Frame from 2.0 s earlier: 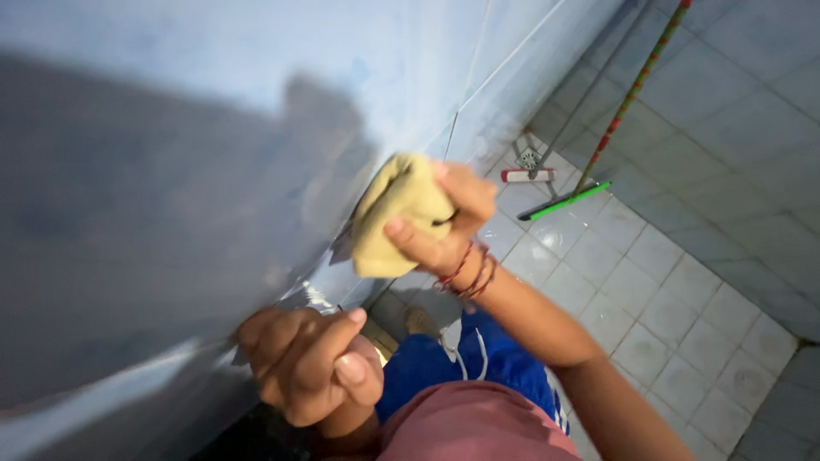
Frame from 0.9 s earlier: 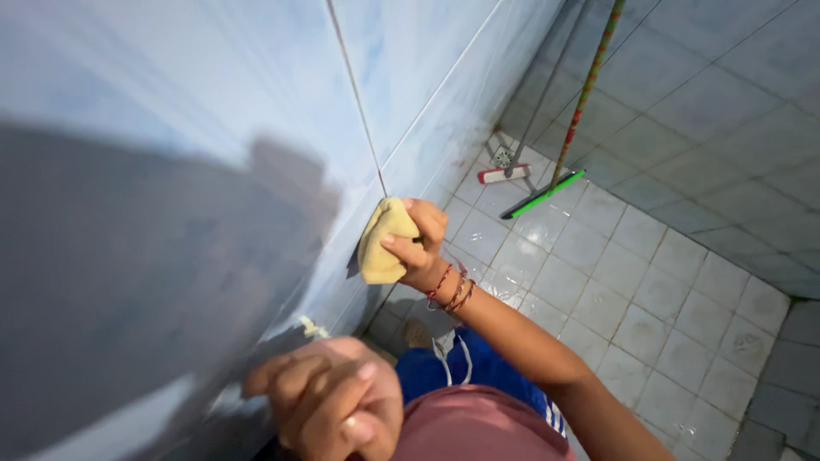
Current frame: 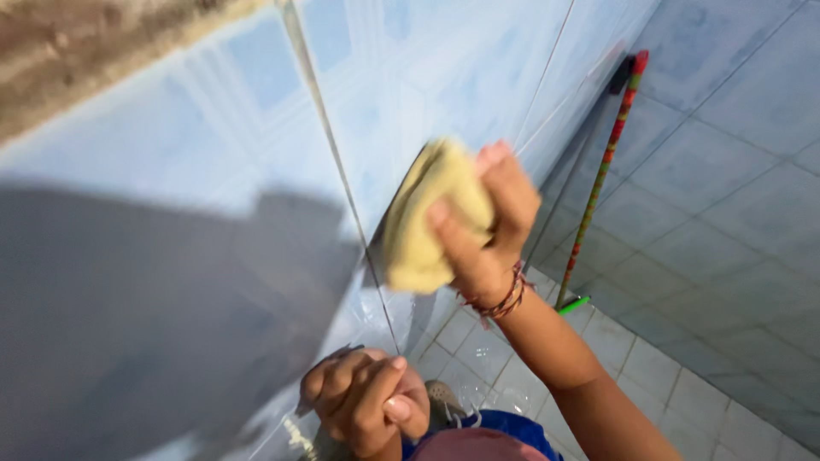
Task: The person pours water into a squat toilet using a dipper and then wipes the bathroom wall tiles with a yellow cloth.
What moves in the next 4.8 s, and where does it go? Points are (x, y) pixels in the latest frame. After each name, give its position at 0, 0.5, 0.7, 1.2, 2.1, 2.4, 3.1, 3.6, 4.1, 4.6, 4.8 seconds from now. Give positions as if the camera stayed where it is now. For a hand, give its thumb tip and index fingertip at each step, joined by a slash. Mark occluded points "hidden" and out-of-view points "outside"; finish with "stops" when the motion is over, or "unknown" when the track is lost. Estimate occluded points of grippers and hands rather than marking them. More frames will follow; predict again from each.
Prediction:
yellow cloth: (432, 215) (474, 96) (362, 225) (553, 45) (460, 179) (401, 247) (395, 286) (509, 173) (405, 314) (487, 215) (378, 335)
left hand: (389, 392)/(389, 361) (393, 355)/(388, 326) (401, 347)/(389, 320) (396, 347)/(384, 321) (415, 357)/(396, 325) (410, 390)/(391, 348) (426, 393)/(402, 352) (406, 390)/(394, 354) (408, 399)/(390, 359) (413, 425)/(398, 385) (403, 428)/(392, 384)
right hand: (428, 200)/(432, 203) (476, 135)/(540, 62) (377, 230)/(401, 196) (539, 54)/outside (485, 204)/(504, 150) (394, 266)/(405, 254) (391, 307)/(411, 287) (495, 191)/(517, 161) (407, 319)/(416, 317) (473, 240)/(499, 209) (386, 328)/(405, 309)

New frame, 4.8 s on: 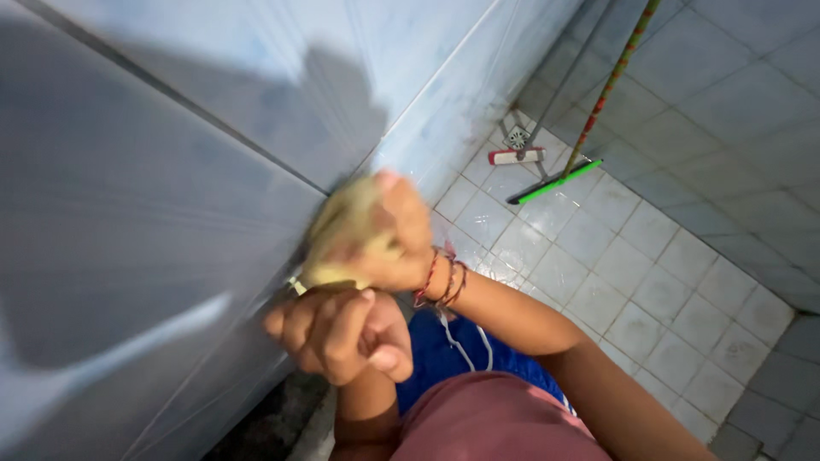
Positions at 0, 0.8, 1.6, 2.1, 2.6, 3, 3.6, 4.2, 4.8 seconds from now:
yellow cloth: (345, 233) (453, 123) (514, 71) (393, 209) (500, 97) (410, 200) (487, 118) (424, 197) (440, 178)
left hand: (374, 359)/(362, 300) (379, 315)/(366, 271) (375, 311)/(365, 273) (379, 314)/(362, 270) (379, 312)/(365, 269) (382, 312)/(364, 272) (367, 301)/(357, 274) (371, 322)/(361, 295) (382, 289)/(371, 274)
right hand: (358, 222)/(379, 200) (443, 156)/(464, 114) (497, 95)/(532, 55) (382, 224)/(400, 201) (482, 111)/(517, 78) (400, 225)/(423, 194) (471, 133)/(496, 113) (407, 216)/(431, 196) (427, 195)/(447, 175)

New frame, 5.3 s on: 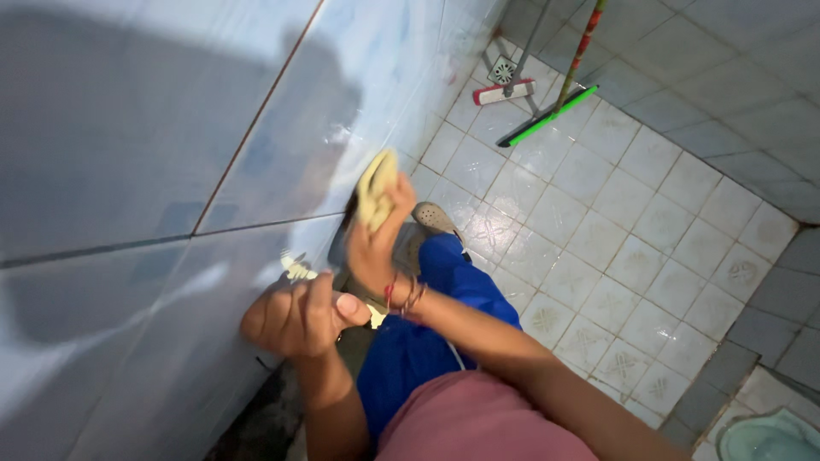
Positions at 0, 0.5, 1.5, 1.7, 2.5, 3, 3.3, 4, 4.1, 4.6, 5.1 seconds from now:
yellow cloth: (375, 188) (430, 113) (428, 124) (388, 181) (408, 159) (391, 178) (418, 149) (381, 202) (391, 189) (377, 210) (403, 179)
left hand: (337, 295)/(322, 272) (339, 295)/(325, 275) (340, 309)/(323, 284) (338, 304)/(321, 280) (335, 304)/(325, 285) (345, 341)/(335, 309) (362, 315)/(348, 292) (352, 287)/(337, 272) (353, 292)/(339, 276) (356, 286)/(338, 272) (359, 287)/(349, 277)
right hand: (368, 212)/(389, 187) (422, 120)/(434, 110) (419, 130)/(432, 120) (378, 195)/(398, 178) (401, 167)/(409, 159) (376, 192)/(396, 180) (407, 152)/(420, 149) (370, 214)/(385, 207) (382, 199)/(394, 194) (368, 221)/(379, 212) (395, 185)/(404, 178)

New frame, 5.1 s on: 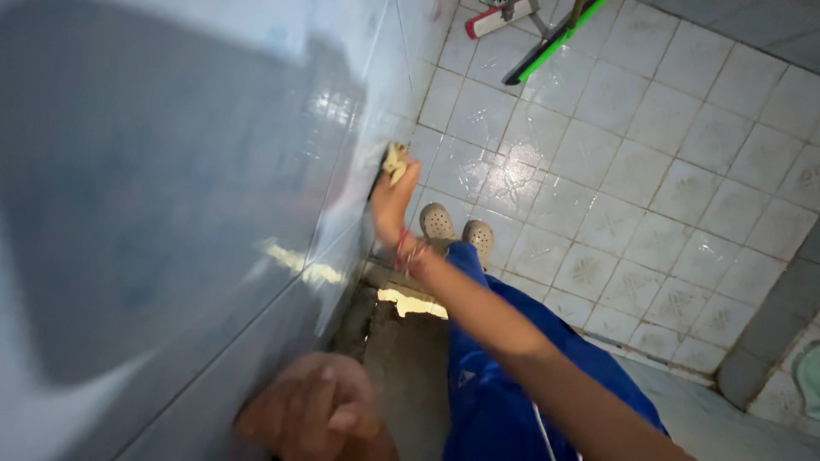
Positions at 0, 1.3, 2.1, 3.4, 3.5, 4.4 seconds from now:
yellow cloth: (395, 161) (417, 108) (417, 95) (404, 149) (397, 162) (375, 164)
left hand: (342, 394)/(328, 368) (399, 317)/(385, 293) (401, 229)/(390, 217) (403, 222)/(390, 215) (402, 219)/(392, 213) (366, 331)/(364, 304)
right hand: (386, 171)/(396, 159) (411, 107)/(414, 103) (413, 109)/(427, 81) (401, 152)/(407, 132) (392, 170)/(400, 145) (373, 182)/(389, 149)

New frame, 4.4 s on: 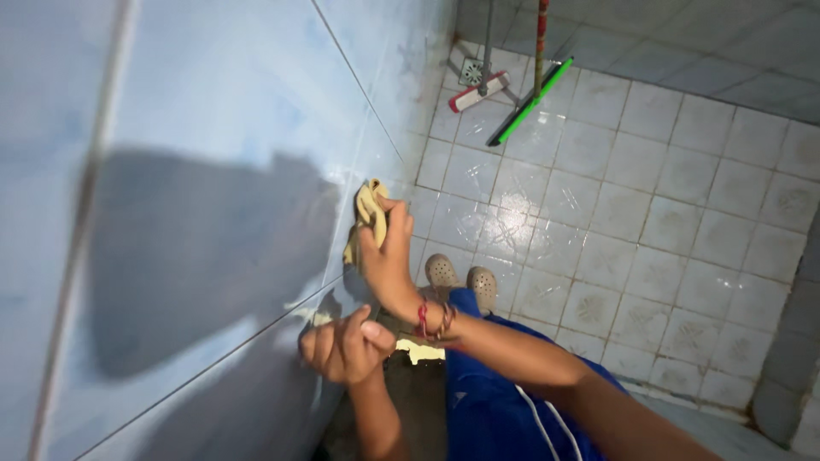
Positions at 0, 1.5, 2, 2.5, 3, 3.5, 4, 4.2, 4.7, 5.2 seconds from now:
yellow cloth: (368, 216) (369, 214) (387, 154) (365, 163) (381, 187) (320, 203) (358, 92) (273, 113) (342, 141) (230, 303)
left hand: (362, 322)/(361, 309) (291, 420)/(286, 385) (288, 413)/(282, 383) (291, 416)/(277, 382) (299, 397)/(291, 370) (295, 397)/(286, 369) (298, 399)/(292, 368) (295, 400)/(287, 369) (294, 448)/(292, 407) outside
right hand: (367, 229)/(377, 206) (363, 229)/(376, 205) (384, 169)/(399, 132) (364, 184)/(383, 133) (368, 194)/(385, 169) (323, 236)/(330, 202) (346, 118)/(366, 64) (283, 160)/(292, 72) (333, 179)/(361, 103) (235, 314)/(229, 309)

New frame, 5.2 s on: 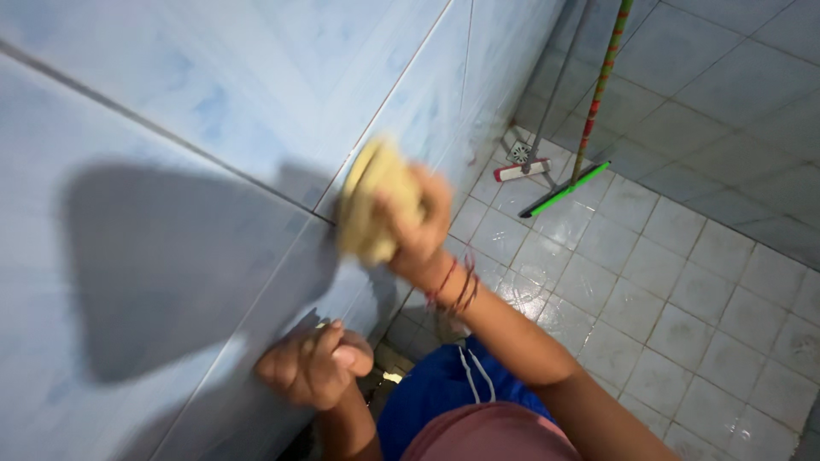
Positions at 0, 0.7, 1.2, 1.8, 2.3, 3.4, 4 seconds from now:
yellow cloth: (373, 201) (417, 209) (384, 249) (399, 238) (443, 209) (459, 186) (388, 230)
left hand: (335, 350)/(331, 328) (336, 344)/(328, 321) (338, 337)/(330, 318) (321, 334)/(320, 318) (330, 348)/(326, 330) (350, 340)/(343, 313) (355, 331)/(349, 309)
right hand: (362, 217)/(383, 195) (395, 230)/(422, 210) (369, 258)/(402, 244) (391, 257)/(419, 231) (434, 212)/(450, 206) (451, 190)/(458, 187) (379, 249)/(404, 222)

